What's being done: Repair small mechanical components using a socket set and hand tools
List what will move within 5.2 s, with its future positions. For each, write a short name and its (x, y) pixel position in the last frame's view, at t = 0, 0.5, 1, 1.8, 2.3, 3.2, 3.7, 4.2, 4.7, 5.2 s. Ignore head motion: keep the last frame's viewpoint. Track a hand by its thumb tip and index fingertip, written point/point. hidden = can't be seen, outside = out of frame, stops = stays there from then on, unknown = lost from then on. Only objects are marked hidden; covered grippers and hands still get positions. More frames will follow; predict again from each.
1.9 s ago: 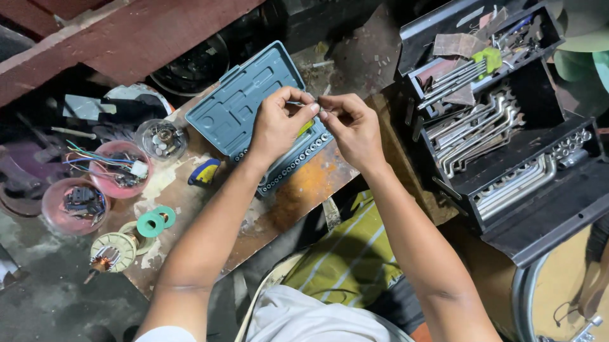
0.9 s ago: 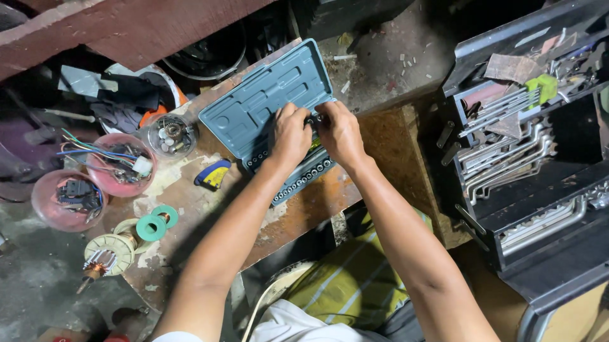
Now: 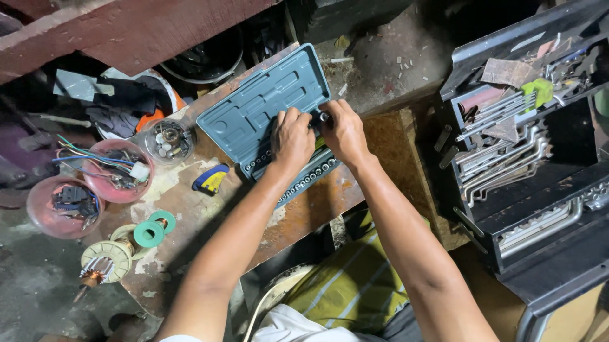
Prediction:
left hand: (310, 132)/(310, 121) (316, 131)/(313, 120) (317, 133)/(314, 122) (353, 151)/(354, 140) (492, 251)/(503, 243) outside outside outside outside outside
right hand: (321, 121)/(322, 109) (328, 120)/(330, 110) (329, 122)/(331, 112) (355, 156)/(361, 141) (497, 261)/(512, 249) outside outside outside outside outside

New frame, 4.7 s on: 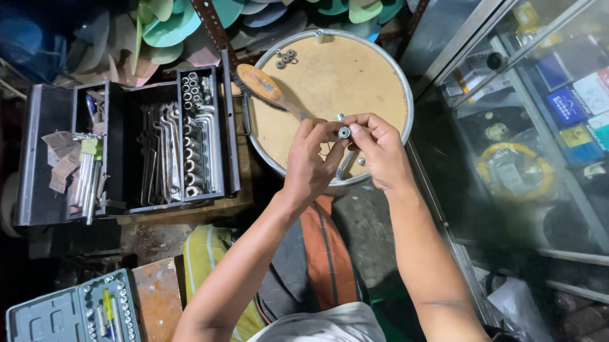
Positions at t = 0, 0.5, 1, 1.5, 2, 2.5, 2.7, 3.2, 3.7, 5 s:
chrome socket: (344, 132) (268, 152) (168, 182) (85, 230) (32, 294) outside outside outside outside (56, 339)
left hand: (348, 140)/(344, 125) (269, 160)/(263, 145) (173, 193)/(142, 170) (79, 243)/(25, 233) outside outside outside outside outside outside/(54, 338)
right hand: (353, 127)/(345, 121) (279, 145)/(272, 138) (183, 176)/(173, 169) (107, 222)/(102, 207) (56, 282)/(48, 265) (28, 334)/(31, 336) outside outside outside (63, 338)/(51, 337)

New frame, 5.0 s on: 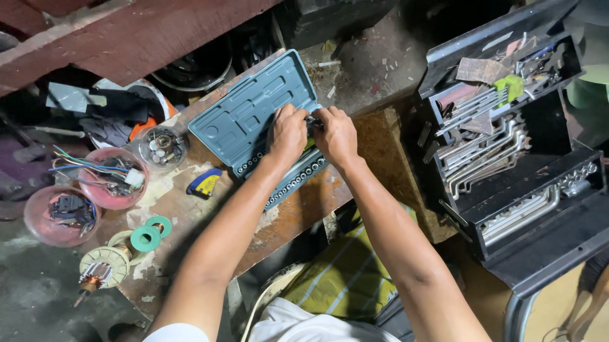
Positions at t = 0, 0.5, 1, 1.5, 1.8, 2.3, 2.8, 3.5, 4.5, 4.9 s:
chrome socket: outside outside outside outside outside outside outside outside outside (587, 339)
left hand: (304, 122)/(309, 115) (333, 155)/(337, 146) (484, 261)/(495, 253) outside outside outside outside outside outside outside
right hand: (313, 127)/(315, 117) (350, 167)/(354, 158) (494, 273)/(506, 263) outside outside outside outside outside outside outside/(607, 340)

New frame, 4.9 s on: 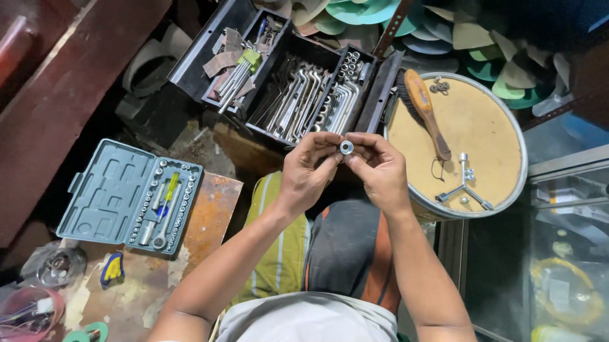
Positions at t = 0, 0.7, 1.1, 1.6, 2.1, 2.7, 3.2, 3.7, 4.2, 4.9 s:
chrome socket: (346, 147) (310, 157) (295, 159) (236, 174) (181, 175) (168, 164) (170, 165) hidden hidden hidden
left hand: (343, 156)/(341, 139) (306, 165)/(299, 144) (289, 174)/(286, 151) (233, 184)/(222, 161) (183, 183)/(165, 166) (157, 176)/(154, 167) (172, 181)/(168, 175) (169, 180)/(166, 173) (172, 177)/(166, 170) (314, 149)/(318, 143)
right hand: (347, 157)/(352, 138) (308, 170)/(313, 158) (303, 162)/(303, 159) (248, 172)/(245, 175) (180, 177)/(186, 172) (169, 170)/(167, 161) (168, 171)/(163, 162) (170, 170)/(167, 166) (177, 174)/(170, 162) (325, 153)/(325, 141)

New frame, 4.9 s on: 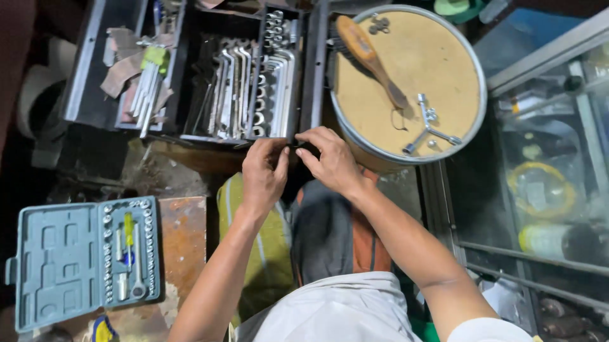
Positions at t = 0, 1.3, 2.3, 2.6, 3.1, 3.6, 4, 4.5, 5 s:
small chrome socket: hidden (437, 97) (458, 81) (435, 83) (375, 92) (317, 137) (272, 170) (221, 205) (155, 237)
left hand: (287, 150)/(289, 143) (432, 107)/(442, 90) (461, 90)/(465, 66) (437, 90)/(440, 63) (364, 106)/(377, 84) (316, 147)/(314, 130) (269, 180)/(269, 163) (212, 210)/(214, 205) (154, 239)/(155, 233)
right hand: (300, 149)/(296, 137) (432, 103)/(435, 95) (463, 84)/(459, 74) (436, 91)/(431, 82) (385, 92)/(377, 101) (325, 129)/(322, 144) (278, 174)/(276, 157) (227, 206)/(229, 199) (161, 237)/(158, 233)

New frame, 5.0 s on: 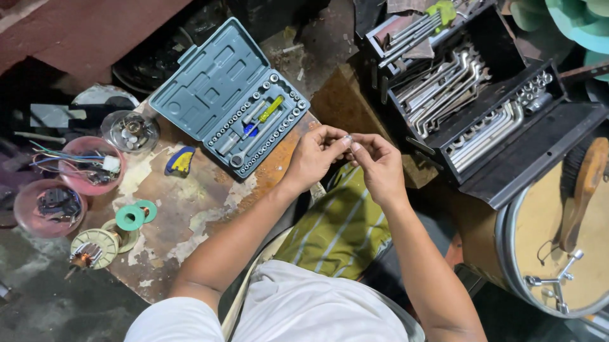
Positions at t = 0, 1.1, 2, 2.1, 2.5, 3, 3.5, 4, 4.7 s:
small chrome socket: (347, 140) (290, 77) (287, 82) (287, 83) hidden hidden hidden hidden hidden
left hand: (348, 141)/(348, 136) (273, 95)/(274, 92) (281, 90)/(284, 82) (281, 90)/(284, 82) (283, 97)/(286, 86) (305, 105)/(305, 92) (414, 155)/(420, 143) (538, 240)/(554, 237) (597, 289)/(608, 284)
right hand: (353, 145)/(352, 139) (289, 83)/(290, 74) (285, 88)/(287, 78) (286, 87)/(288, 79) (286, 84)/(288, 80) (314, 106)/(317, 89) (417, 159)/(429, 142) (544, 248)/(566, 238) (606, 294)/outside

